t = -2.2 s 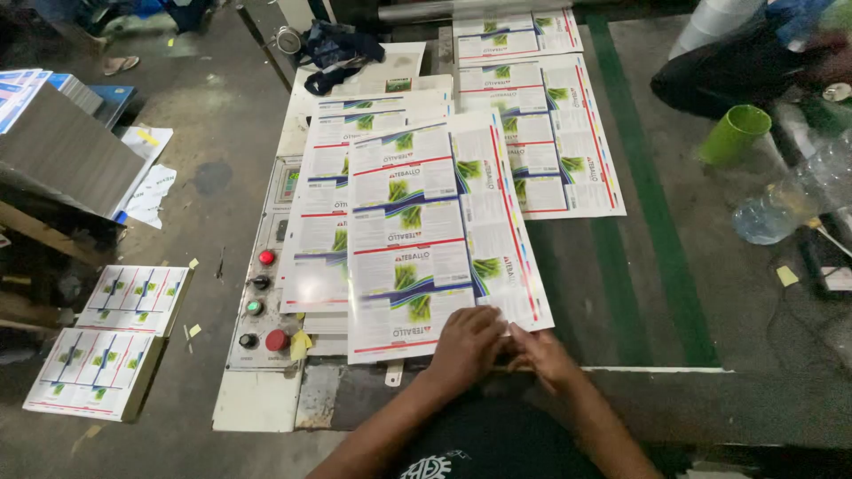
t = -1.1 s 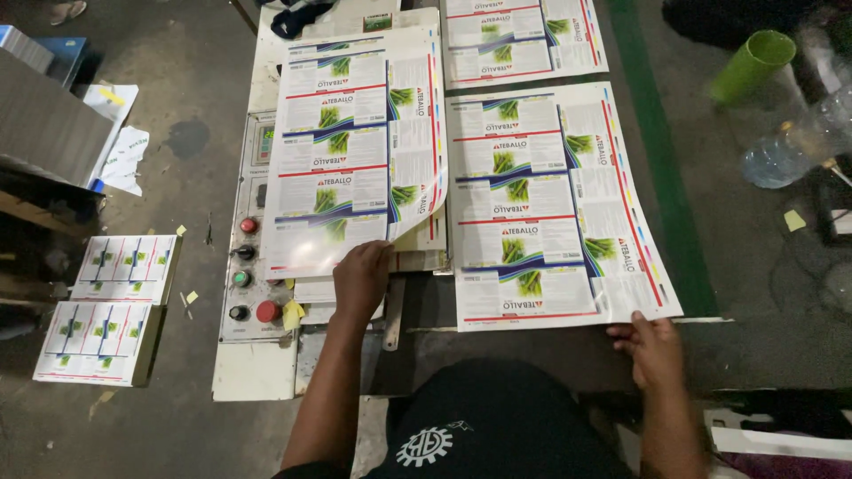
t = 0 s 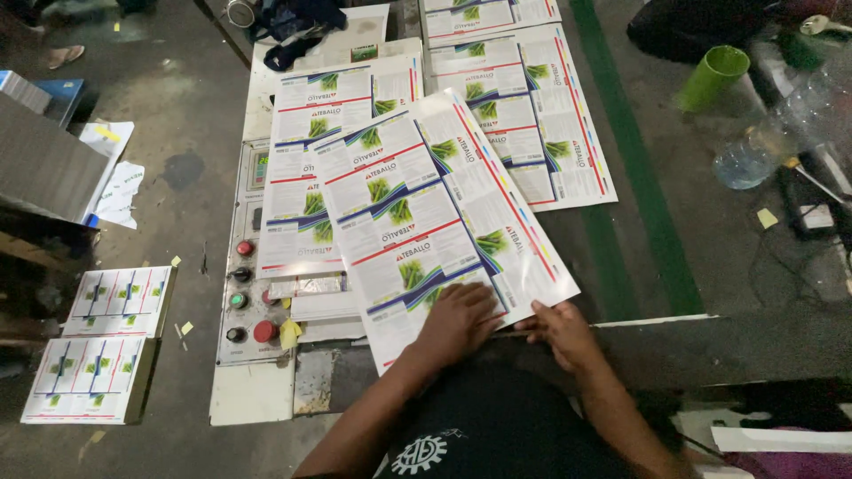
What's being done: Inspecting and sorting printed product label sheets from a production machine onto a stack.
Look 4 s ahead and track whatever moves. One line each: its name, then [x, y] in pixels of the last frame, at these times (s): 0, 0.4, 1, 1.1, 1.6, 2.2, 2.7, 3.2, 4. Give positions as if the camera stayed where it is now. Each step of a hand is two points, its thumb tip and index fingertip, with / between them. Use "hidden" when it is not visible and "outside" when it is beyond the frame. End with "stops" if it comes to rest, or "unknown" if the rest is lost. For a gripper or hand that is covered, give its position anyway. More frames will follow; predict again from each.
printed label sheet: [439, 226] [526, 216] [559, 238] [557, 235] [544, 202] [538, 139] stops
printed label sheet: [326, 153] [326, 153] [356, 163] [356, 164] [354, 166] [348, 154] [354, 173] [364, 167] [543, 202]
left hand: [497, 325]/[496, 309] [414, 268]/[409, 251] [389, 270]/[389, 255] [387, 267]/[389, 255] [370, 241]/[373, 242] [349, 208]/[341, 210] [391, 243]/[387, 229] [402, 238]/[408, 237] [427, 289]/[398, 249]
right hand: [533, 304]/[526, 301] [615, 312]/[611, 303] [644, 341]/[640, 331] [638, 339]/[635, 332] [611, 299]/[608, 289] [593, 312]/[589, 297] [540, 309]/[533, 295] [510, 292]/[502, 276] [633, 304]/[630, 293]

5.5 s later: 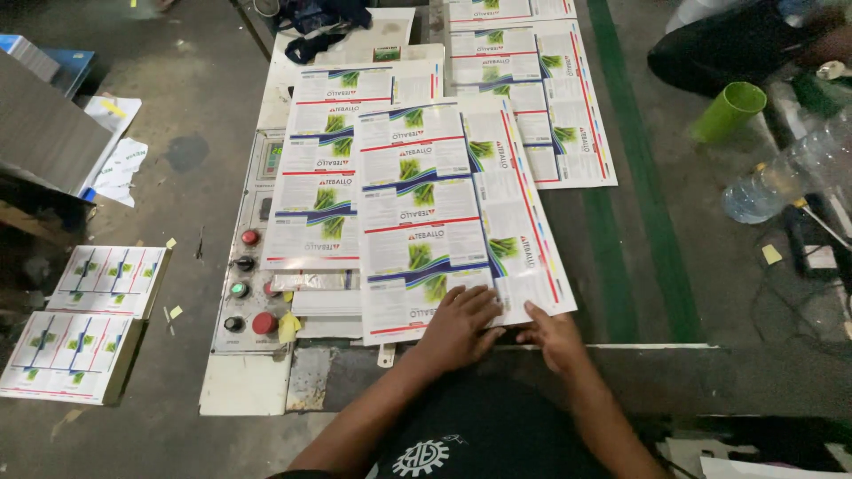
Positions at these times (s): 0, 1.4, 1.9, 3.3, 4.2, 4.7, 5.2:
printed label sheet: [459, 213] [551, 196] [543, 67] [543, 67] [543, 67] [543, 67] hidden
printed label sheet: [333, 160] [372, 176] [410, 238] [567, 247] [530, 81] stops
printed label sheet: hidden hidden [351, 129] [367, 163] [422, 236] [496, 248] [576, 259]
left hand: [497, 330]/[499, 307] [397, 256]/[397, 249] [485, 322]/[486, 311] [400, 235]/[401, 228] [504, 334]/[501, 324] [432, 263]/[433, 250] [414, 257]/[410, 243]
right hand: [530, 306]/[527, 294] [614, 273]/[611, 266] [522, 329]/[514, 312] [647, 360]/[645, 346] [529, 334]/[519, 318] [606, 328]/[599, 321] [675, 358]/[670, 352]

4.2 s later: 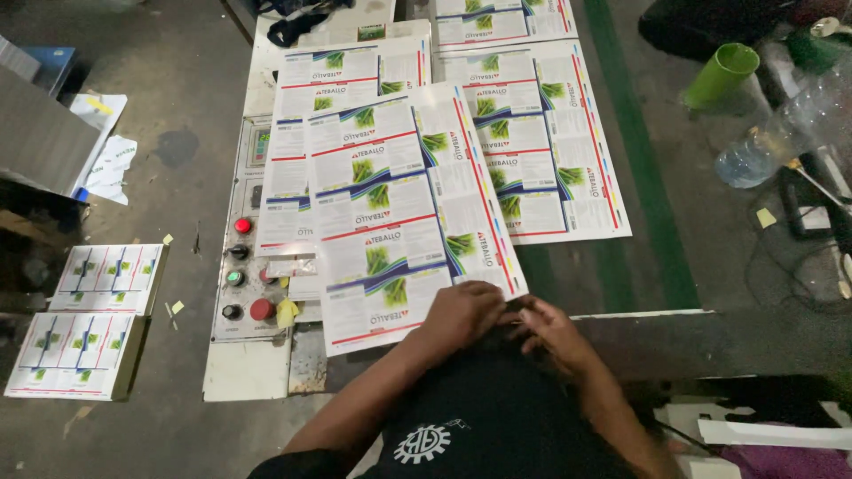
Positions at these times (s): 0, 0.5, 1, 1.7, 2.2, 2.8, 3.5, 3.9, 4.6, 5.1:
printed label sheet: [410, 216] [486, 225] [567, 232] [551, 217] [532, 69] stops
printed label sheet: [326, 113] [326, 113] [326, 113] [358, 173] [352, 200] [443, 225] [571, 231] [571, 236] [556, 190] [571, 118]
printed label sheet: hidden hidden hidden hidden [293, 132] [293, 132] [293, 132] [369, 156] [387, 184] [443, 229]
left hand: [501, 313]/[498, 304] [427, 247]/[428, 235] [409, 242]/[404, 229] [402, 240]/[402, 236] [446, 274]/[447, 267] [488, 286]/[486, 273] [411, 239]/[407, 226] [398, 218]/[397, 214] [422, 258]/[420, 254] [521, 327]/[523, 318]
right hand: [527, 314]/[517, 298] [604, 303]/[597, 297] [673, 330]/[669, 324] [645, 314]/[641, 310] [614, 293]/[622, 282] [569, 300]/[563, 291] [667, 330]/[664, 322] [666, 342]/[662, 332] [622, 285]/[621, 273] [529, 322]/[514, 319]

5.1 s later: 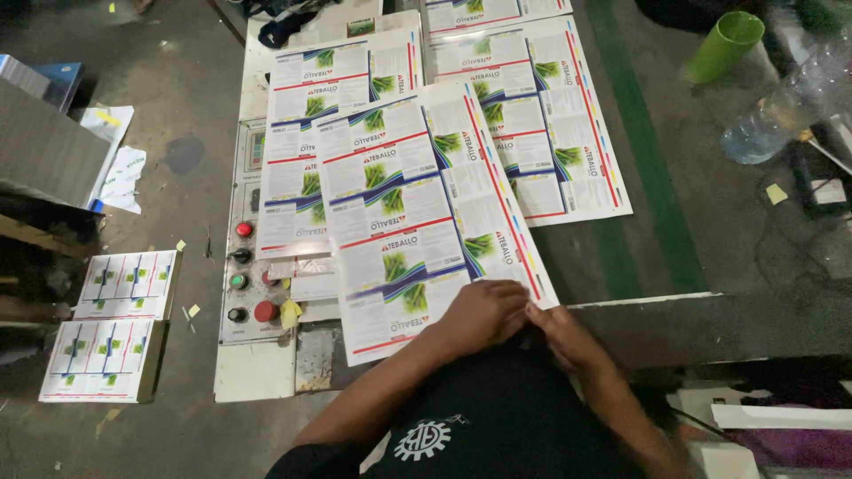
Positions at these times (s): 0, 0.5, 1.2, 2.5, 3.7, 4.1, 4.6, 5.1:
printed label sheet: [429, 220] [499, 217] [563, 217] [457, 35] stops
printed label sheet: [326, 120] [326, 120] [348, 143] [389, 226] [555, 221] [540, 219] [516, 165] [445, 17]
printed label sheet: hidden hidden hidden [311, 123] [336, 138] [339, 144] [347, 145] [393, 193]
left hand: [519, 315]/[521, 306] [420, 234]/[416, 218] [388, 210]/[388, 207] [528, 306]/[528, 294] [388, 202]/[385, 203] [408, 236]/[387, 197] [396, 242]/[397, 231] [467, 272]/[460, 271]
right hand: [530, 310]/[515, 307] [615, 292]/[609, 286] [671, 317]/[666, 308] [545, 295]/[527, 302] [673, 319]/[671, 308] [666, 315]/[662, 308] [628, 237]/[623, 236] [557, 279]/[553, 264]

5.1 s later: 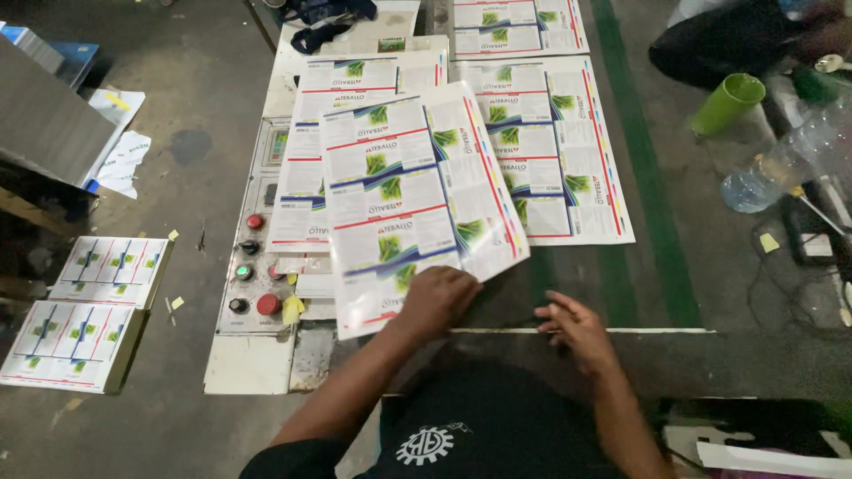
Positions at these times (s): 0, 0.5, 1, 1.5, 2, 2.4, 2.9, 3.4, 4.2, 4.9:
printed label sheet: [419, 206] [484, 228] [567, 236] [579, 242] [567, 235] [569, 204] [546, 142] [527, 69] outside outside
printed label sheet: [326, 113] [326, 113] [326, 113] [374, 151] [369, 153] [363, 149] [365, 126] [354, 103] [449, 97] [536, 72]
left hand: [479, 290]/[471, 289] [469, 274]/[467, 267] [417, 253]/[412, 231] [404, 225]/[404, 226] [406, 216]/[386, 227] [390, 225]/[386, 222] [380, 223]/[378, 219] [380, 238]/[380, 233] [458, 252]/[457, 241] [409, 254]/[401, 233]
right hand: [559, 307]/[554, 293] [576, 315]/[572, 307] [642, 335]/[640, 330] [653, 348]/[650, 341] [641, 334]/[637, 329] [643, 304]/[640, 298] [606, 231]/[602, 227] [582, 144]/[574, 144] [566, 255]/[561, 249] [634, 247]/[631, 243]

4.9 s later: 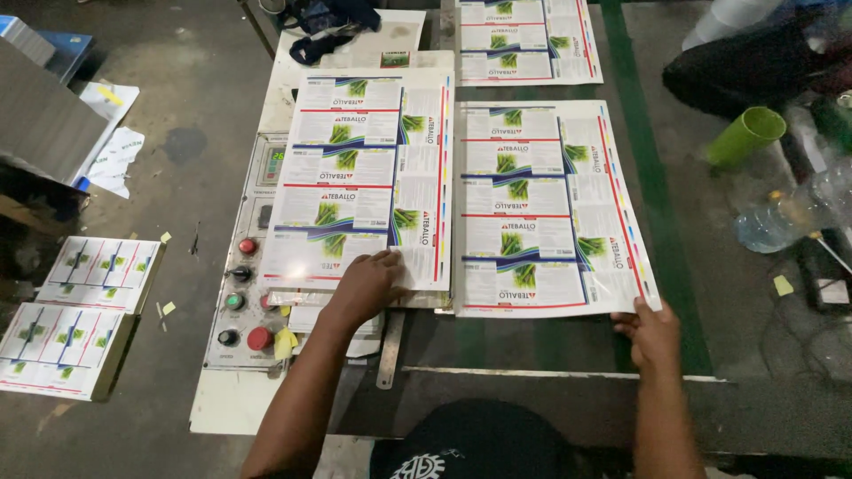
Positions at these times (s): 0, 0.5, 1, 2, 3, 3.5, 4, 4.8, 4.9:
printed label sheet: [549, 206] [570, 131] [570, 131] [570, 131] [570, 131] hidden hidden hidden hidden
printed label sheet: [362, 180] [359, 180] [445, 249] [575, 261] [557, 99] stops
printed label sheet: hidden hidden [322, 169] [363, 181] [357, 174] [456, 206] [549, 256] [548, 211] [549, 205]
printed label sheet: hidden hidden hidden hidden hidden [369, 212] [369, 212] [386, 213] [385, 218]
left hand: [403, 295]/[397, 272] [386, 262]/[385, 257] [513, 350]/[509, 339] [406, 275]/[405, 271] [370, 222]/[359, 235] [512, 342]/[511, 328] [431, 306]/[417, 269] [400, 274]/[398, 269] [402, 276]/[402, 272]
right hand: [639, 297]/[635, 290] [622, 246]/[622, 241] [520, 333]/[503, 340] [640, 363]/[637, 359] [605, 334]/[608, 319] [526, 326]/[505, 326] [641, 359]/[638, 351] [625, 309]/[622, 303] [623, 312]/[622, 302]

